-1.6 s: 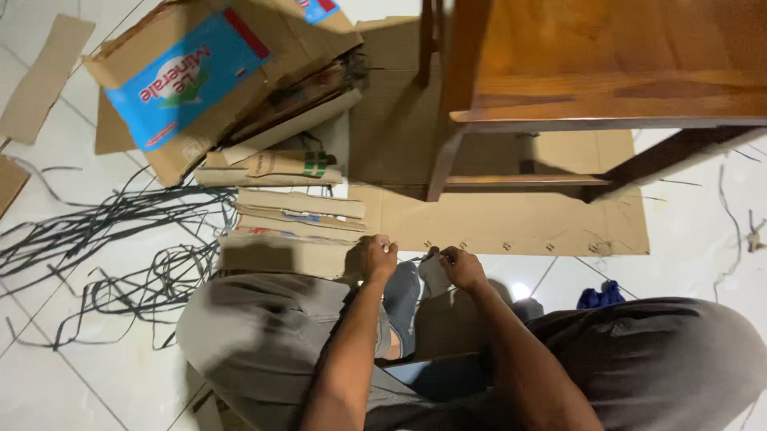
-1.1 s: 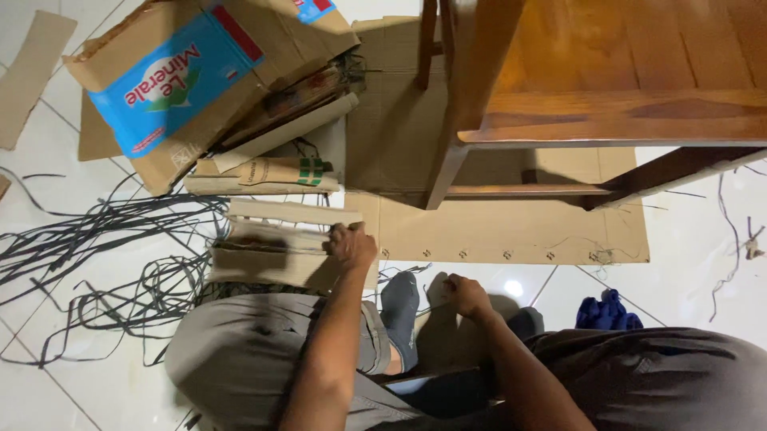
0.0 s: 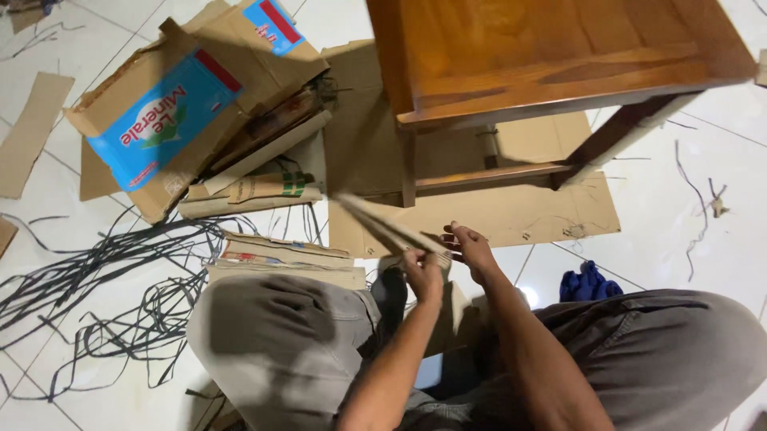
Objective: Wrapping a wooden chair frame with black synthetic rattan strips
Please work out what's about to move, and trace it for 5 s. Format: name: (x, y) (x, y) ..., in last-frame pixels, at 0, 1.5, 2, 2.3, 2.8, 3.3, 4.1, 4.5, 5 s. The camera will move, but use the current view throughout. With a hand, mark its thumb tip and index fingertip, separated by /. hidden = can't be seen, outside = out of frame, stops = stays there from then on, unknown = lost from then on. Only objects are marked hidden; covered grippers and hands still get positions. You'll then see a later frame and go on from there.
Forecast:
folded cardboard sleeve: (389, 227) (508, 203) (500, 169) (501, 160) (496, 158) (492, 161) (488, 164) (488, 160) (480, 164)
left hand: (429, 255)/(422, 252) (468, 237)/(465, 234) (449, 177)/(454, 168) (444, 177)/(451, 167) (442, 165)/(445, 159) (447, 179)/(456, 163) (443, 179)/(454, 167) (438, 183)/(449, 158) (415, 210)/(427, 195)
right hand: (451, 221)/(445, 228) (514, 201)/(511, 209) (499, 169)/(504, 183) (494, 168)/(505, 183) (499, 165)/(504, 177) (494, 164)/(492, 179) (501, 163)/(502, 177) (497, 160)/(498, 175) (490, 174)/(486, 192)

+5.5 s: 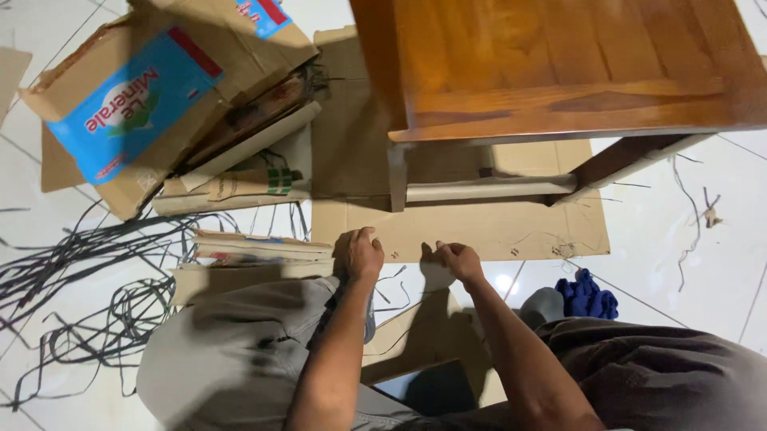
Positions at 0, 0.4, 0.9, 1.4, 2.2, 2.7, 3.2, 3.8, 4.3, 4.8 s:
stack of cardboard strips: (258, 261) (248, 261) (252, 259) (262, 261) (246, 227) (262, 237) (263, 229) (250, 202) (335, 168) (353, 174)
left hand: (375, 241)/(374, 231) (338, 243)/(333, 236) (313, 244)/(283, 251) (309, 258)/(293, 270) (296, 236)/(284, 229) (299, 247)/(291, 261) (318, 235)/(308, 245) (313, 240)/(311, 246) (333, 218)/(321, 218) (326, 249)/(318, 239)
right hand: (439, 244)/(440, 251) (416, 259)/(420, 257) (422, 259)/(427, 256) (423, 259)/(428, 257) (422, 262)/(425, 259) (428, 264)/(430, 260) (428, 266)/(432, 260) (429, 269)/(430, 268) stops

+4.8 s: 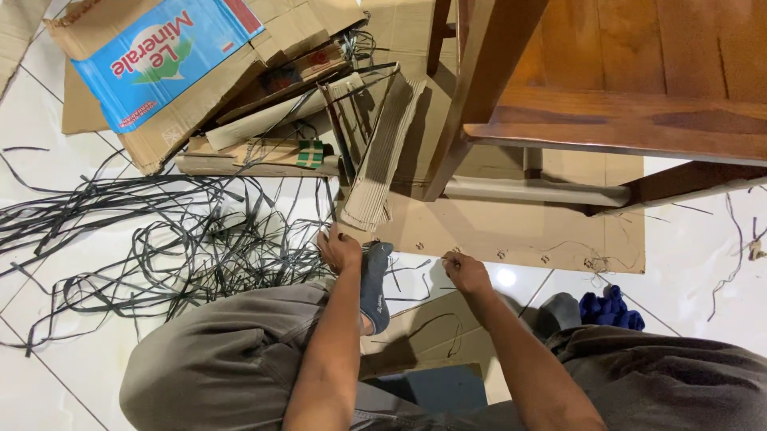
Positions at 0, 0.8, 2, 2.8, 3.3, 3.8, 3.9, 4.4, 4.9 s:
folded cardboard sleeve: (536, 192) (536, 192) (536, 192) (536, 192) (536, 192) (536, 192) (536, 192) (520, 208) (509, 201)
black rattan strip: hidden hidden (435, 205) (474, 251) (528, 231) (541, 248) (554, 263) (645, 254) (583, 223)
left hand: (342, 235)/(335, 223) (340, 233)/(329, 220) (464, 211)/(457, 197) (453, 258)/(453, 251) (420, 265)/(417, 253) (531, 246)/(547, 246) (553, 240)/(569, 240) (577, 221)/(593, 202) (566, 214)/(553, 207)
right hand: (445, 267)/(447, 267) (446, 265)/(446, 265) (472, 229)/(466, 232) (507, 233)/(503, 233) (538, 249)/(534, 247) (549, 269)/(548, 272) (571, 273)/(570, 274) (659, 259)/(650, 261) (588, 233)/(580, 232)

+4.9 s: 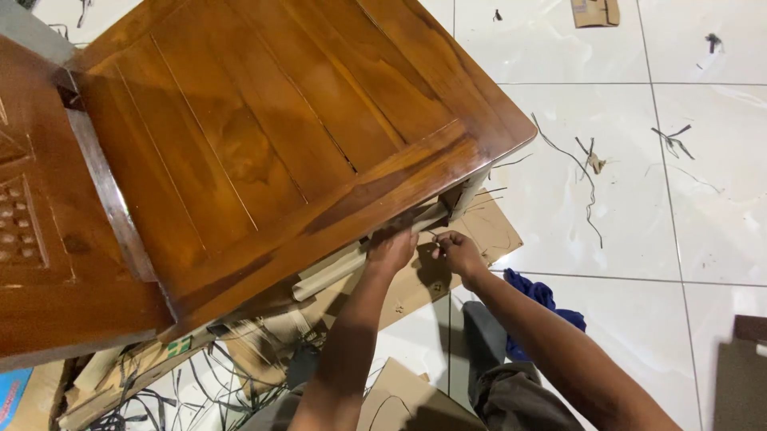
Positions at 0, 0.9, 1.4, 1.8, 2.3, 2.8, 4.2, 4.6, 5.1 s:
black rattan strip: (431, 235) (416, 240) (420, 238) (422, 229) (416, 232) (425, 229) (422, 236) stops
left hand: (413, 237)/(405, 233) (401, 230)/(384, 221) (386, 237)/(372, 220) (377, 229)/(375, 212) (403, 240)/(404, 233) (408, 234)/(405, 231) (399, 238)/(409, 222) (398, 247)/(408, 234) (397, 245)/(403, 234)
right hand: (441, 241)/(435, 244) (419, 238)/(415, 236) (424, 239)/(420, 244) (427, 221)/(429, 228) (415, 207)/(420, 217) (441, 226)/(435, 237) (425, 241)/(428, 245) (429, 242)/(432, 241) (430, 237)/(429, 234)

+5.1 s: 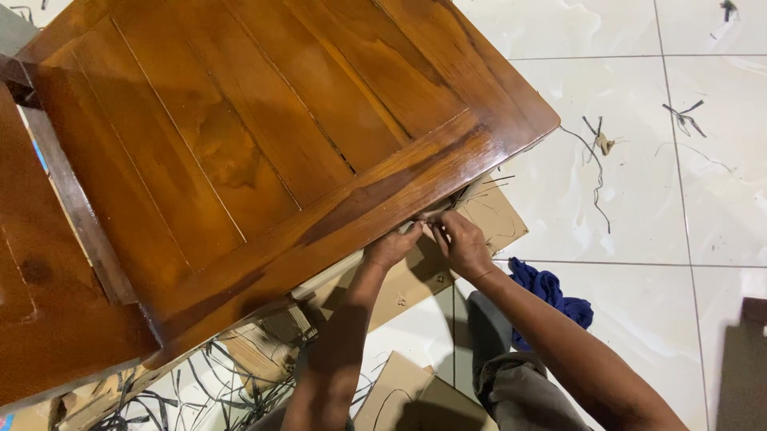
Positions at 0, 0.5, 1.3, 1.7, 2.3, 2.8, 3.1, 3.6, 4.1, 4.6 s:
left hand: (398, 231)/(404, 219) (397, 228)/(405, 215) (427, 228)/(413, 217) (421, 226)/(409, 216) (396, 225)/(404, 208) (390, 222)/(390, 215) (390, 224)/(389, 210) (388, 223)/(399, 205) (412, 222)/(403, 214) (383, 224)/(386, 211)

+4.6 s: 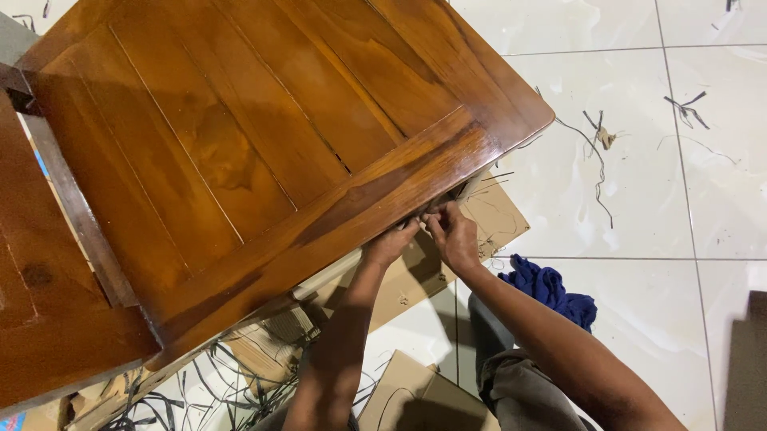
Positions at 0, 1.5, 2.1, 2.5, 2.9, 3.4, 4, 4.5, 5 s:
folded cardboard sleeve: (366, 254) (365, 254) (365, 254) (364, 253) (365, 253) (365, 252) (367, 249) (375, 235) (369, 234)
left hand: (384, 222)/(386, 209) (408, 218)/(404, 214) (397, 225)/(404, 215) (394, 227)/(396, 213) (396, 225)/(398, 218) (412, 214)/(403, 201) (399, 226)/(401, 207) (417, 217)/(417, 207) (372, 305)/(373, 298)
right hand: (430, 217)/(431, 216) (425, 221)/(423, 220) (421, 223)/(420, 219) (425, 225)/(425, 221) (428, 235)/(427, 235) (427, 234)/(429, 237) (426, 240)/(431, 244) (442, 268)/(442, 266) (451, 286)/(456, 277)

